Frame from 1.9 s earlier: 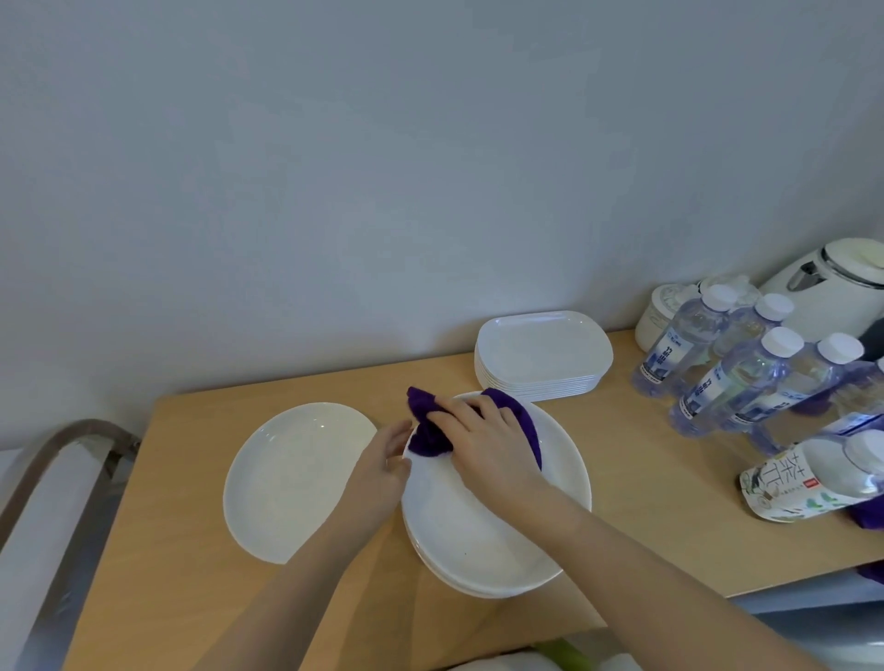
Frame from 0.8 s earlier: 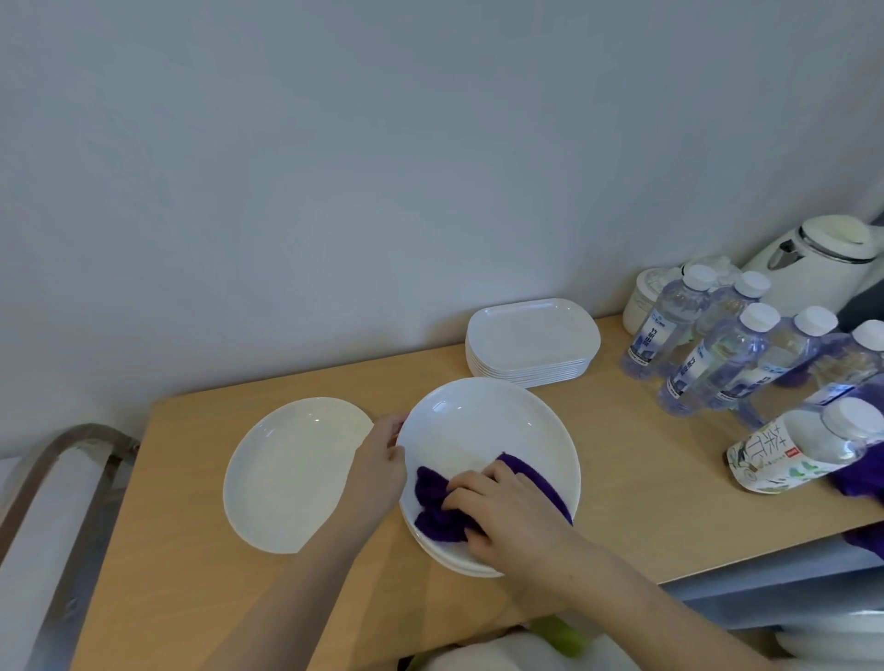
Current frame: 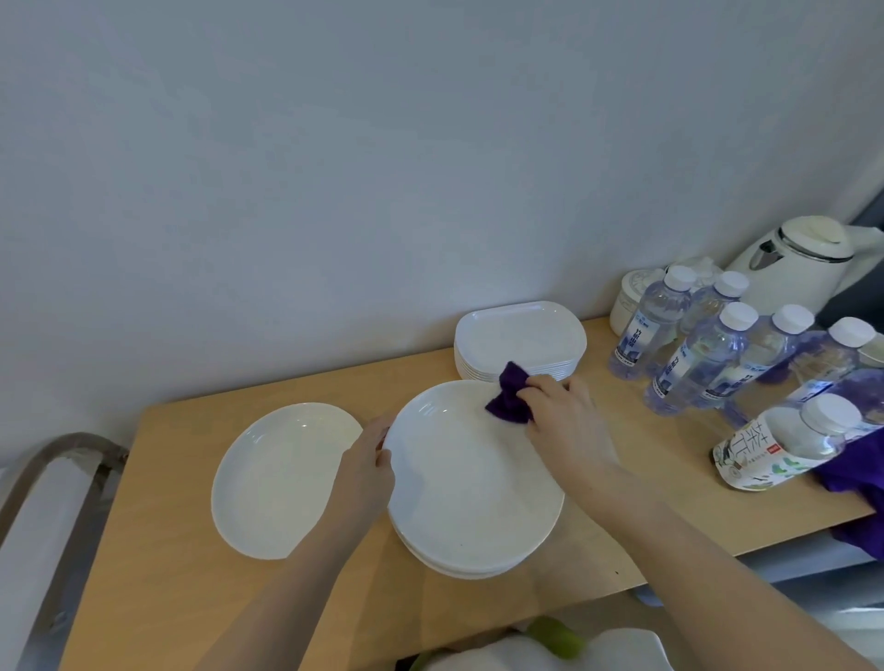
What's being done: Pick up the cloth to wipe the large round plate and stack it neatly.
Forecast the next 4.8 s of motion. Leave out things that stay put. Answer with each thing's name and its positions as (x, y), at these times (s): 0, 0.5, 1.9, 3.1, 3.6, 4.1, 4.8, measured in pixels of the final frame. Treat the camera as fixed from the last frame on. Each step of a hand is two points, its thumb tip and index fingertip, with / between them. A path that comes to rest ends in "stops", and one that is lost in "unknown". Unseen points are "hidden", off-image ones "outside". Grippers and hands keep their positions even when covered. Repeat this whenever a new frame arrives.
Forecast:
purple cloth: (522, 398) (597, 457) (597, 499) stops
round white plate: (289, 480) (289, 480) (294, 479) (255, 463) (304, 415) (442, 430) (468, 463)
left hand: (384, 449)/(405, 417) (386, 449)/(392, 418) (226, 512)/(210, 493) (169, 494)/(171, 472) (204, 440)/(221, 429) (355, 445)/(353, 442) (375, 469)/(375, 469)
right hand: (539, 407)/(519, 391) (601, 434)/(595, 408) (309, 472)/(307, 451) (317, 426)/(330, 410) (381, 377)/(388, 366) (525, 393)/(522, 364) (551, 418)/(547, 414)

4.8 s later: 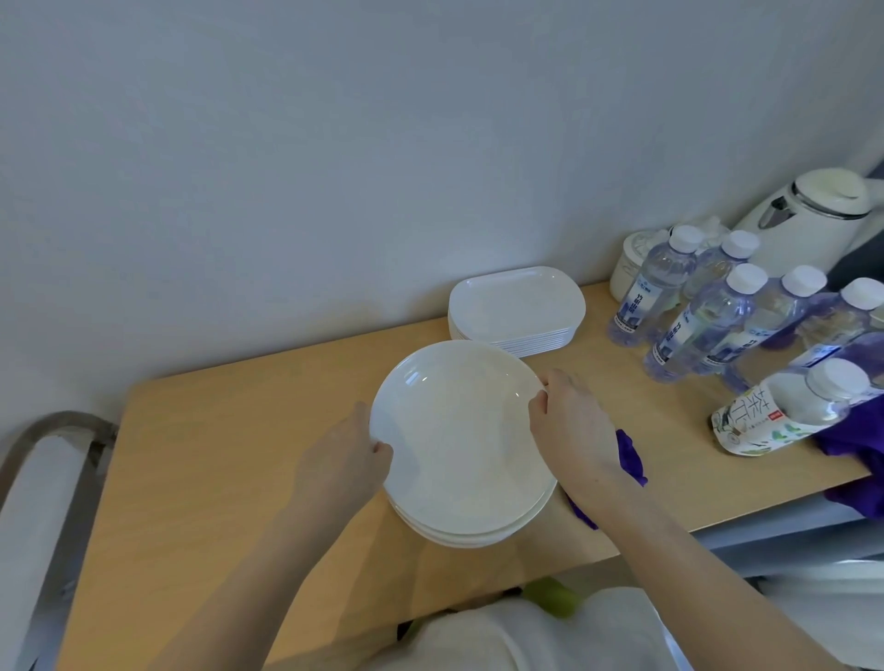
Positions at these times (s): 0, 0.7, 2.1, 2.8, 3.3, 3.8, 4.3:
purple cloth: (619, 470) (619, 470) (465, 373) (424, 458) (485, 448) (479, 378) (436, 379)
left hand: (367, 443)/(366, 443) (372, 437)/(368, 433) (377, 405)/(387, 386) stops
right hand: (548, 388)/(543, 384) (562, 389)/(561, 407) (463, 389)/(460, 351) (415, 481)/(402, 454) (489, 467)/(474, 441) (478, 386)/(466, 373) (439, 407)/(425, 377)

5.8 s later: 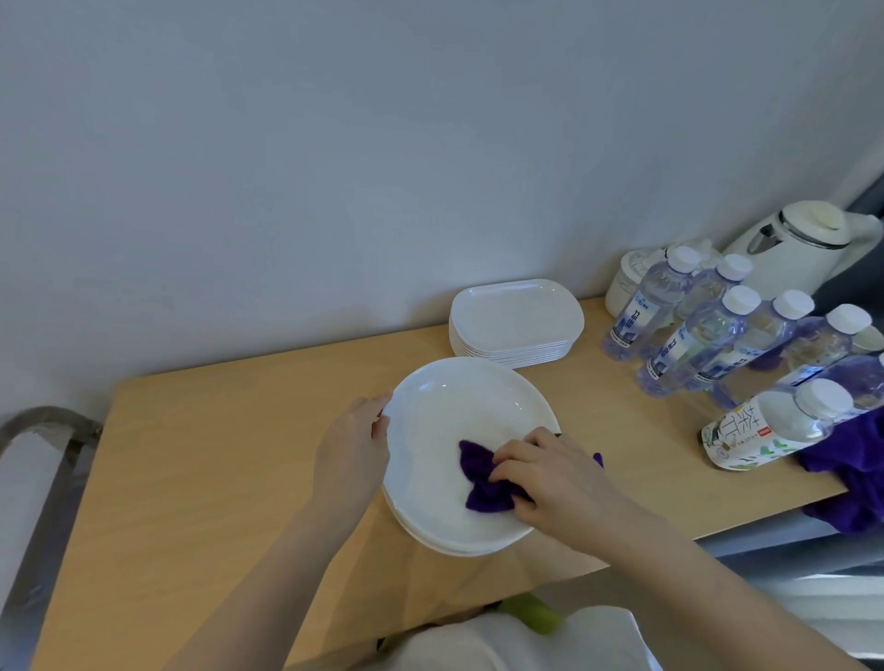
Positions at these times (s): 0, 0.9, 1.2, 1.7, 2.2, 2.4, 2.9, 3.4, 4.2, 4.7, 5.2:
purple cloth: (500, 476) (452, 386) (479, 394) (524, 441) (468, 460) (453, 469) (514, 480) (524, 398) (489, 385) (520, 440) (524, 473)
left hand: (376, 416)/(395, 392) (380, 416)/(397, 389) (381, 413)/(401, 392) (379, 415)/(400, 393) (380, 413)/(393, 393) (380, 413)/(393, 393) (374, 415)/(399, 395) (373, 414)/(396, 396) (392, 390)/(394, 389) stops
right hand: (503, 484)/(479, 471) (428, 413)/(413, 381) (483, 393)/(478, 374) (528, 414)/(530, 410) (432, 457)/(422, 430) (422, 485)/(403, 460) (511, 501)/(488, 493) (523, 418)/(505, 393) (459, 369)/(459, 354) (509, 393)/(527, 383) (529, 418)/(542, 402)

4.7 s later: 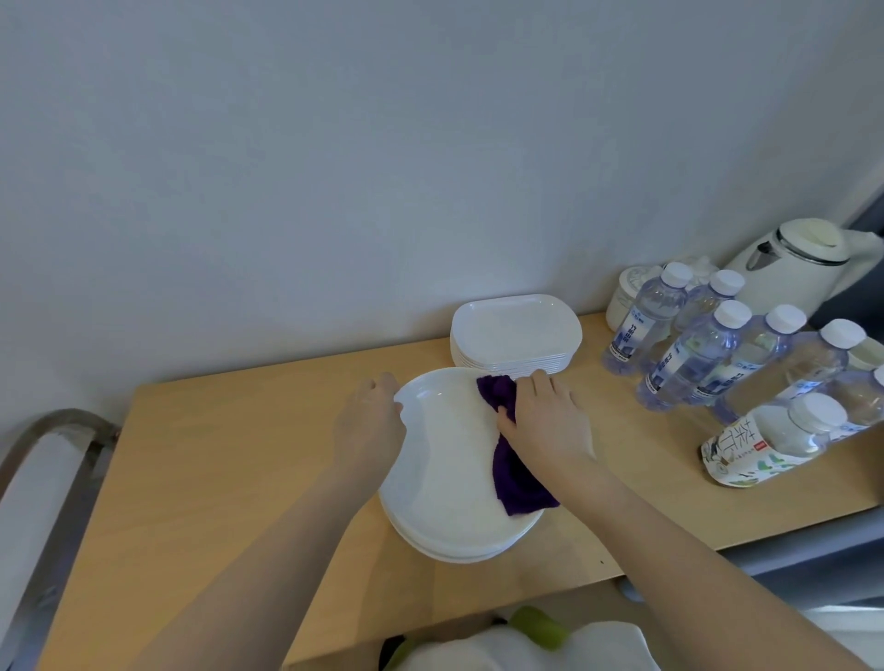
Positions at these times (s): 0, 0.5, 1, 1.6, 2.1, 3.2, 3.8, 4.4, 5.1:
purple cloth: (514, 450) (516, 481) (458, 478) (485, 479) (520, 434) (521, 403) (506, 394) (553, 467) (589, 495)
left hand: (388, 398)/(390, 393) (387, 398)/(394, 388) (372, 420)/(401, 398) (377, 419)/(409, 396) (376, 418)/(398, 388) (393, 460)/(409, 417) (383, 432)/(399, 381) (372, 435)/(394, 386) (398, 424)/(396, 443)
right hand: (503, 403)/(521, 394) (521, 427)/(535, 412) (408, 446)/(401, 423) (406, 530)/(392, 509) (493, 496)/(491, 463) (492, 401)/(492, 394) (473, 391)/(462, 369) (535, 403)/(536, 397) (562, 433)/(564, 427)

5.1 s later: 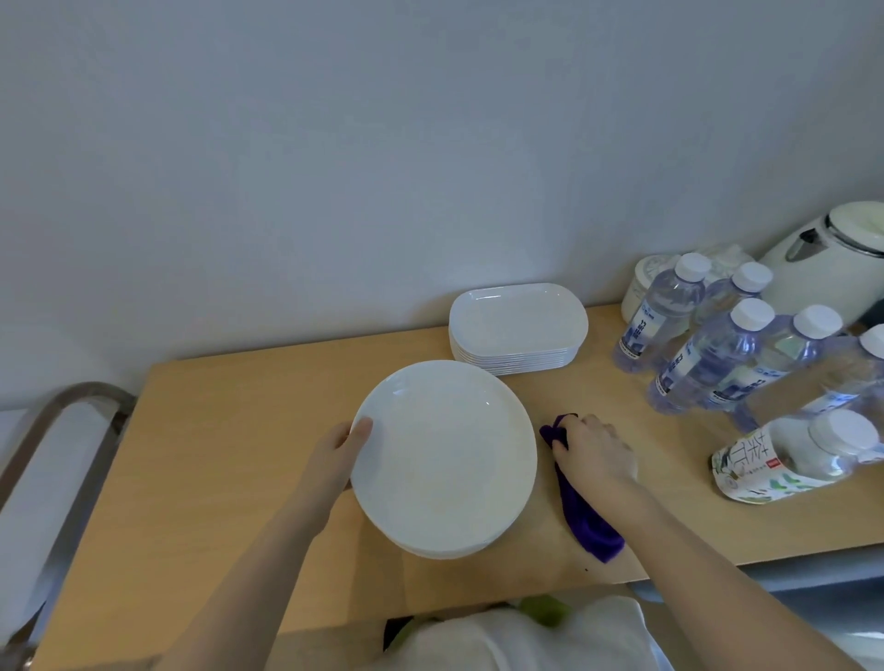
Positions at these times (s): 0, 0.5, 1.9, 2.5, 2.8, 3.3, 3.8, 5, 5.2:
purple cloth: (581, 498) (588, 471) stops
round white plate: (443, 455) (442, 456) (442, 455) (408, 474) stops
left hand: (374, 417)/(379, 434) (371, 445)/(373, 443) (387, 473)/(384, 455) (351, 497)/(354, 474) (345, 492)/(350, 466) (332, 486)/(340, 478) (325, 489)/(331, 479) (324, 475)/(322, 461) (329, 458)/(321, 471)
right hand: (556, 432)/(561, 426) (497, 416)/(502, 385) (498, 442)/(501, 427) (469, 459)/(474, 435) (467, 449)/(468, 430) (477, 447)/(478, 453) (482, 446)/(478, 443) (490, 439)/(489, 445) (488, 439)/(483, 441)

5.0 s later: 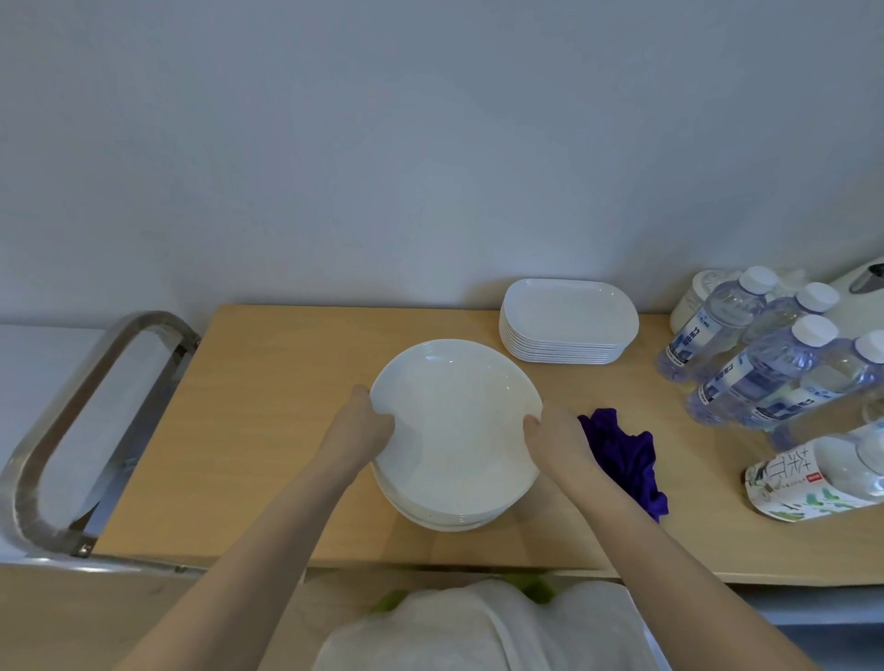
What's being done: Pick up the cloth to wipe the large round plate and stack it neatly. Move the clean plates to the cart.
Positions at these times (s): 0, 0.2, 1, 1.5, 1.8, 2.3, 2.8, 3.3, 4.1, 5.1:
round white plate: (456, 427) (454, 429) (456, 429) (450, 424) (431, 392) (340, 424) (111, 545) outside outside outside
left hand: (380, 419)/(377, 408) (386, 405)/(374, 417) (388, 432)/(397, 415) (380, 427)/(394, 416) (360, 404)/(370, 392) (268, 437)/(260, 426) outside outside outside outside
right hand: (533, 415)/(530, 422) (531, 415)/(524, 417) (530, 420)/(533, 412) (526, 398)/(526, 412) (497, 364)/(492, 343) (392, 378)/(400, 346) (177, 467)/(191, 427) outside outside outside

